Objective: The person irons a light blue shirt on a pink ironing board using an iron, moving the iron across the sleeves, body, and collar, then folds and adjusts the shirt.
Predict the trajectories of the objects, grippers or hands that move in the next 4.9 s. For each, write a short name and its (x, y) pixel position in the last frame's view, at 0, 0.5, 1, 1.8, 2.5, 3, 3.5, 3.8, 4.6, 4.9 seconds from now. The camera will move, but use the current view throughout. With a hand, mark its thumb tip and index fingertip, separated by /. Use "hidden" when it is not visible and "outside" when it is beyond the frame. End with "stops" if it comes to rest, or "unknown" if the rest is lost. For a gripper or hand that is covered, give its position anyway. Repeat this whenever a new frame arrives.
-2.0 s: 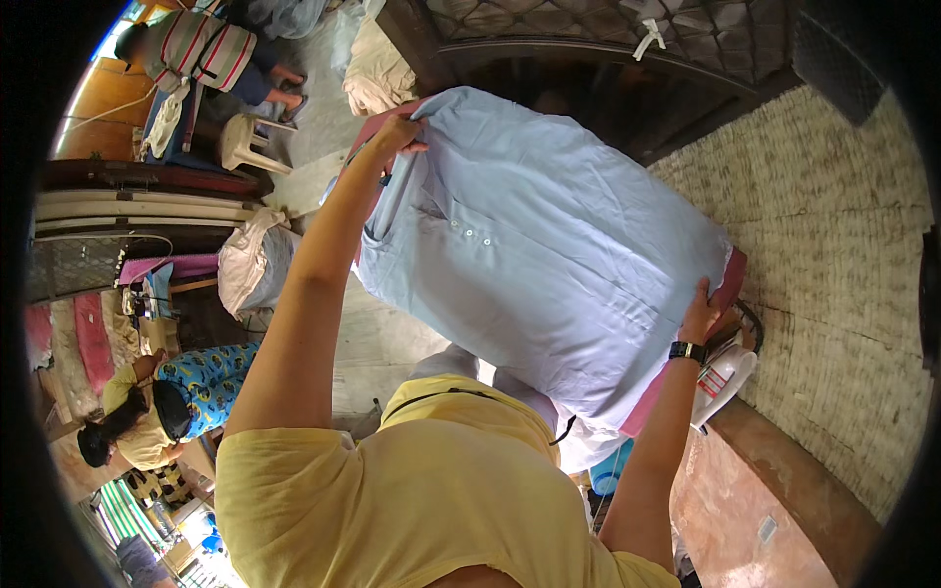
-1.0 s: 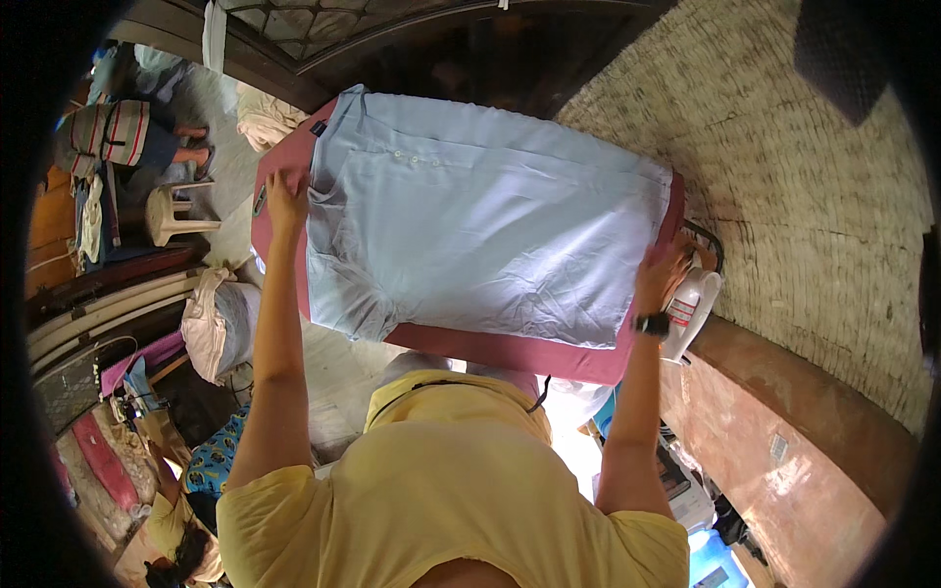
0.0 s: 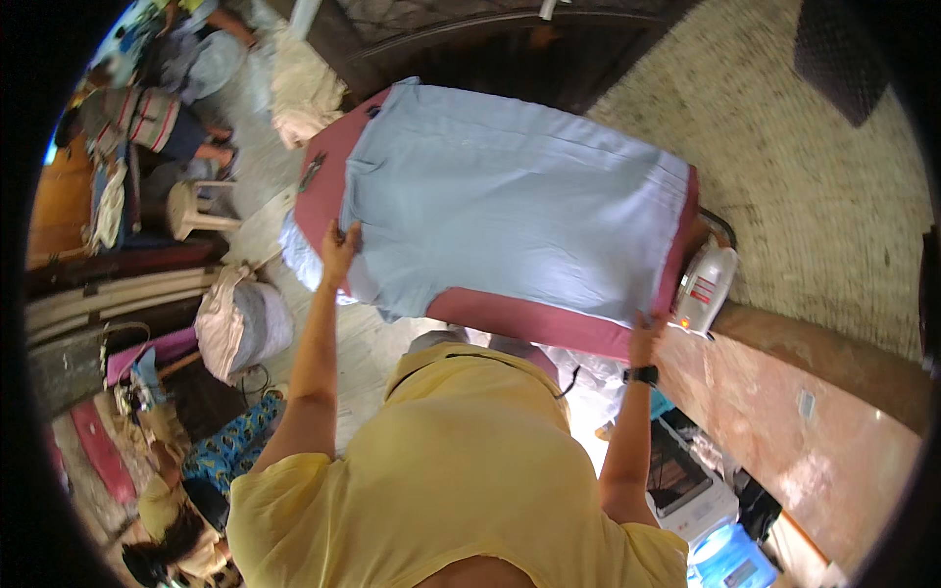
light blue shirt: (507, 206) (510, 205) (505, 199) (515, 197) (512, 202) (521, 210) (532, 209) stops
white electric iron: (706, 288) (706, 288) (706, 288) (706, 288) (706, 288) (706, 288) (706, 288) (706, 288) (711, 283) (659, 271)
left hand: (358, 222)/(352, 230) (370, 186)/(365, 165) (362, 144)/(346, 145) (336, 131)/(337, 108) (355, 165)/(339, 162) (358, 212)/(344, 219) (461, 250)/(452, 228) (539, 332)/(554, 314) (605, 334)/(626, 314) (537, 264)/(550, 242)
right hand: (636, 313)/(654, 313) (621, 253)/(635, 236) (600, 252)/(625, 231) (607, 255)/(632, 237) (620, 246)/(642, 229) (629, 322)/(644, 327) (643, 324)/(649, 327) (643, 325)/(653, 314) (721, 253)/(725, 267) (658, 250)/(672, 265)

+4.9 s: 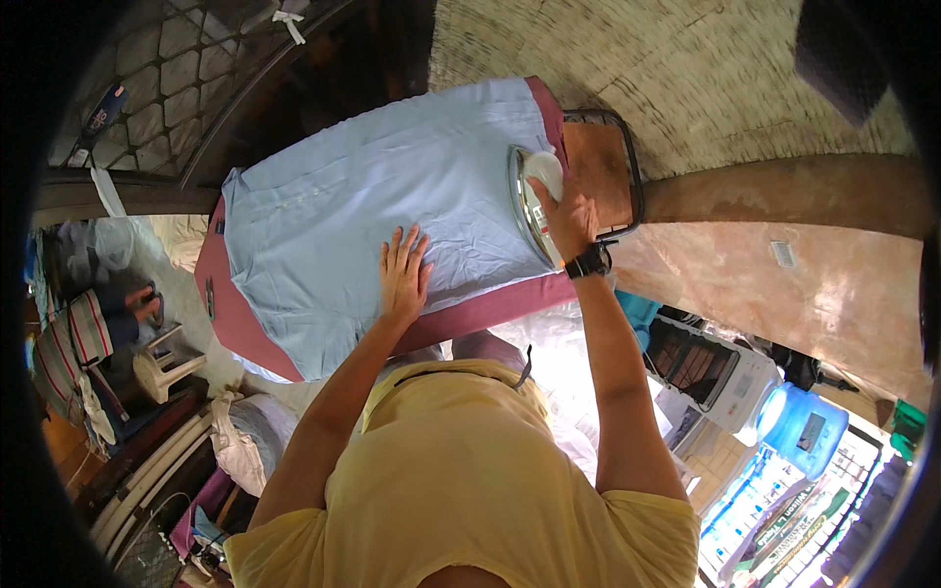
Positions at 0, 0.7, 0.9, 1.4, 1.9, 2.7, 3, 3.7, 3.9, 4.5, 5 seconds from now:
light blue shirt: (397, 213) (390, 211) (382, 222) (381, 216) (375, 222) (350, 228) (352, 233) (367, 226) (375, 233) (383, 217) (381, 226)
white electric iron: (540, 206) (563, 203) (540, 212) (507, 210) (486, 217) (351, 287) (449, 263) (429, 279) (511, 230) (472, 277) (400, 322)
left hand: (428, 264)/(427, 237) (432, 270)/(430, 240) (416, 272)/(411, 247) (272, 297)/(256, 302) (280, 316)/(264, 298) (289, 326)/(267, 323) (375, 350)/(369, 333) (359, 354)/(355, 345) (366, 354)/(359, 343) (371, 299)/(378, 301) (355, 330)/(354, 333)
right hand: (531, 183)/(559, 188) (558, 185)/(583, 192) (534, 205)/(561, 190) (502, 215)/(525, 190) (494, 232)/(511, 202) (347, 267)/(374, 266) (469, 241)/(487, 243) (436, 262)/(451, 261) (524, 218)/(531, 212) (467, 255)/(481, 252) (379, 307)/(410, 295)

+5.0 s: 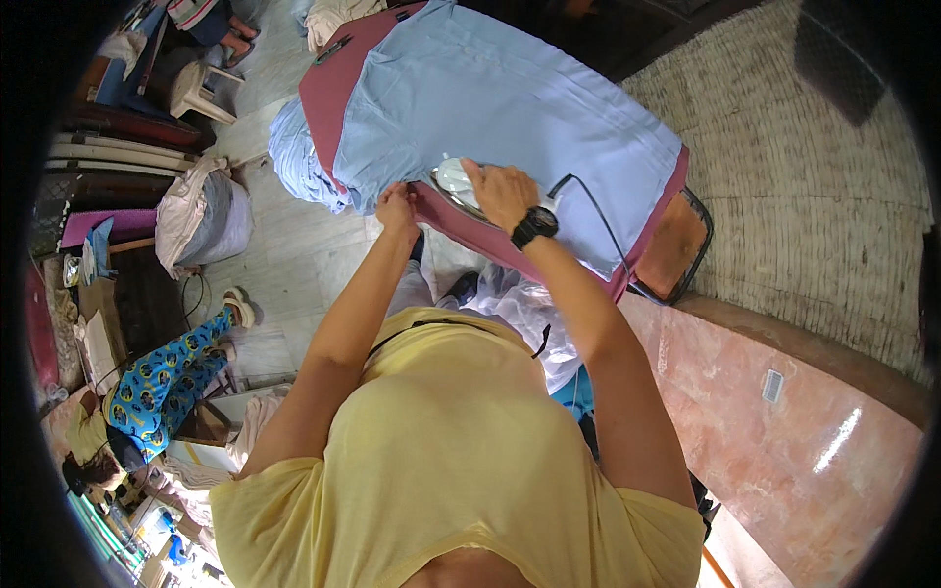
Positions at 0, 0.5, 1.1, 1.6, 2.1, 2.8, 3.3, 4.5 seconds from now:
light blue shirt: (503, 132) (512, 126) (512, 130) (511, 130) (511, 130) (514, 132) (516, 133) (512, 110)
white electric iron: (470, 188) (545, 201) (598, 220) (633, 241) (625, 251) (649, 235) (628, 255) (473, 124)
left hand: (403, 180)/(399, 182) (441, 199)/(443, 184) (495, 239)/(507, 208) unknown
right hand: (467, 164)/(487, 186) (555, 188)/(561, 197) (607, 211)/(612, 222) (635, 245)/(640, 246) (624, 260)/(628, 259) (645, 238)/(652, 243) (630, 263)/(635, 260) (451, 120)/(479, 115)

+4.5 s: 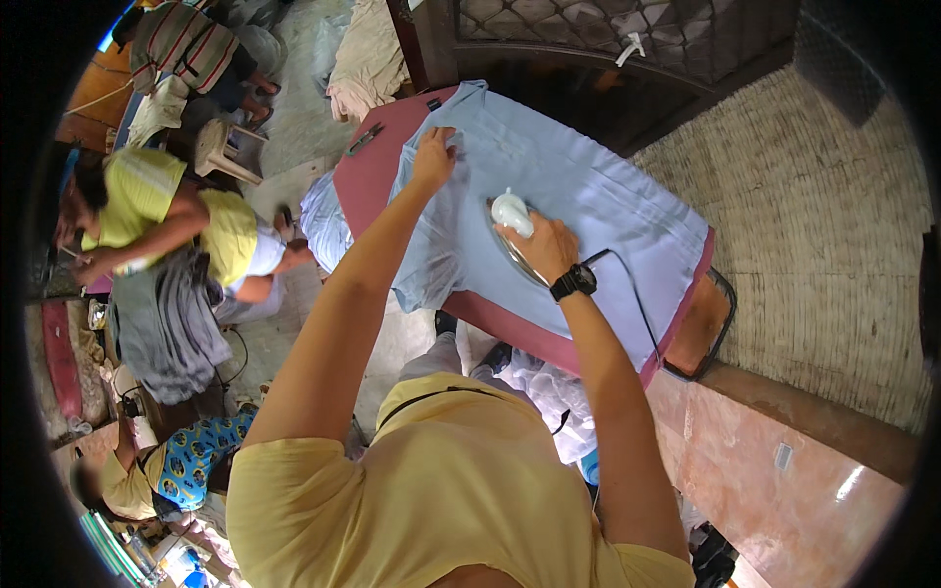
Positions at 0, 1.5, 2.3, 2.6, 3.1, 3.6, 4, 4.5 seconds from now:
light blue shirt: (551, 206) (526, 202) (529, 222) (536, 197) (542, 209) (542, 208) (547, 215) (541, 203)
white electric iron: (519, 235) (456, 187) (445, 173) (460, 184) (465, 195) (460, 192) (435, 172) (434, 167)
left hand: (452, 145)/(453, 133) (420, 159)/(408, 159) (399, 181)/(394, 178) (414, 164)/(412, 156) (404, 155)/(412, 145) (411, 158)/(412, 137) (402, 151)/(395, 154) (405, 184)/(399, 189)
right hand: (499, 233)/(524, 222) (440, 191)/(466, 180) (425, 172)/(458, 165) (439, 184)/(470, 181) (448, 198)/(480, 192) (441, 194)/(471, 188) (417, 177)/(446, 167) (416, 172)/(448, 162)

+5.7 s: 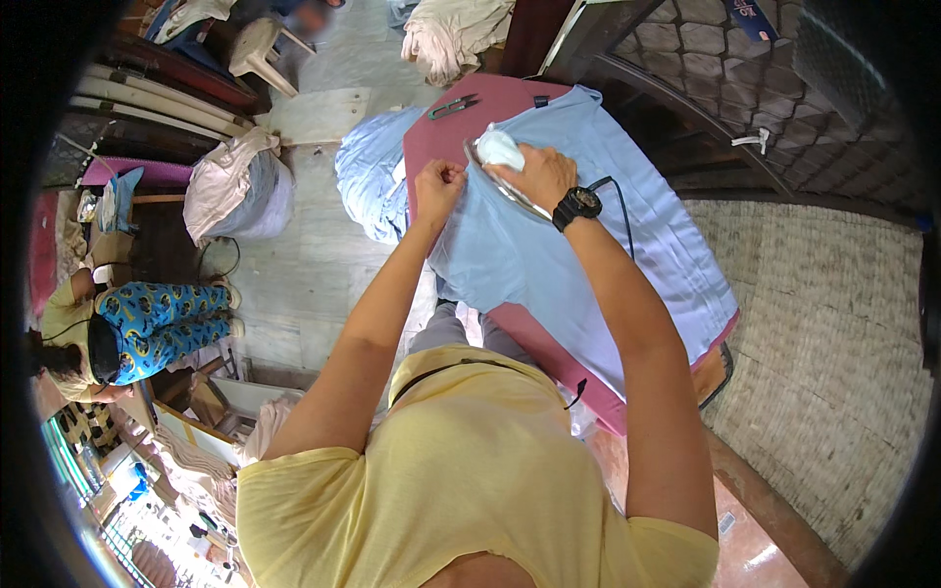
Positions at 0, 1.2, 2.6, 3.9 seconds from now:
light blue shirt: (610, 232) (601, 225) (593, 239) (600, 247)
white electric iron: (506, 165) (525, 211) (503, 218) (523, 199)
left hand: (462, 173)/(458, 170) (475, 136)/(472, 134) (477, 163)/(468, 158) (467, 157)/(470, 152)
right hand: (491, 171)/(523, 161) (507, 211)/(534, 205) (487, 224)/(517, 211) (506, 195)/(536, 199)

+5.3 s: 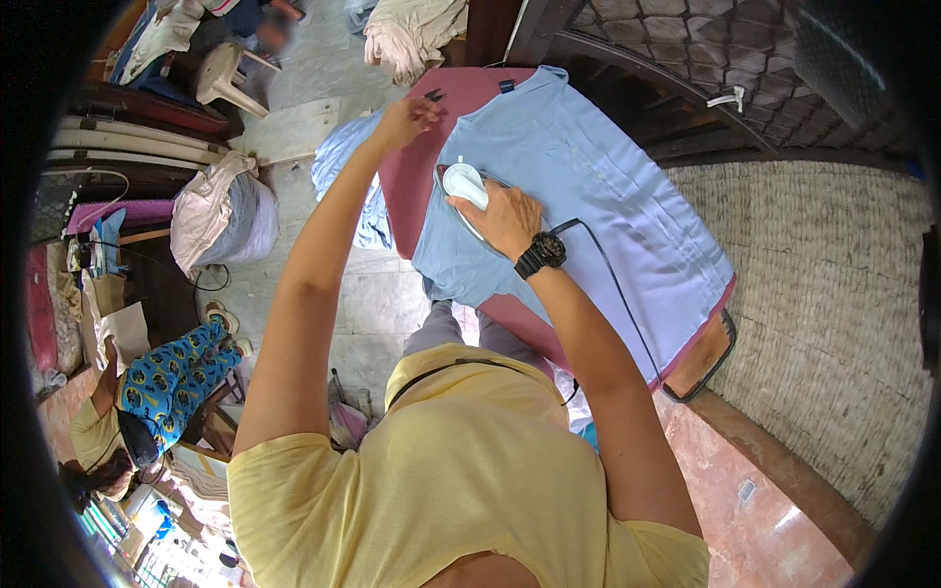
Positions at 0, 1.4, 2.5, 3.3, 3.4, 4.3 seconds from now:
light blue shirt: (573, 220) (573, 220) (586, 211) (604, 222) (607, 223) (597, 220)
white electric iron: (470, 196) (468, 155) (513, 202) (546, 204) (547, 200) (481, 154)
left hand: (428, 132)/(440, 115) (429, 168)/(417, 171) (438, 182)/(423, 186) (459, 142)/(443, 140) (458, 140)/(443, 137) (428, 178)/(420, 172)
right hand: (451, 201)/(483, 194) (452, 138)/(479, 150) (501, 201)/(522, 195) (534, 197)/(552, 207) (535, 188)/(554, 199) (462, 153)/(490, 150)

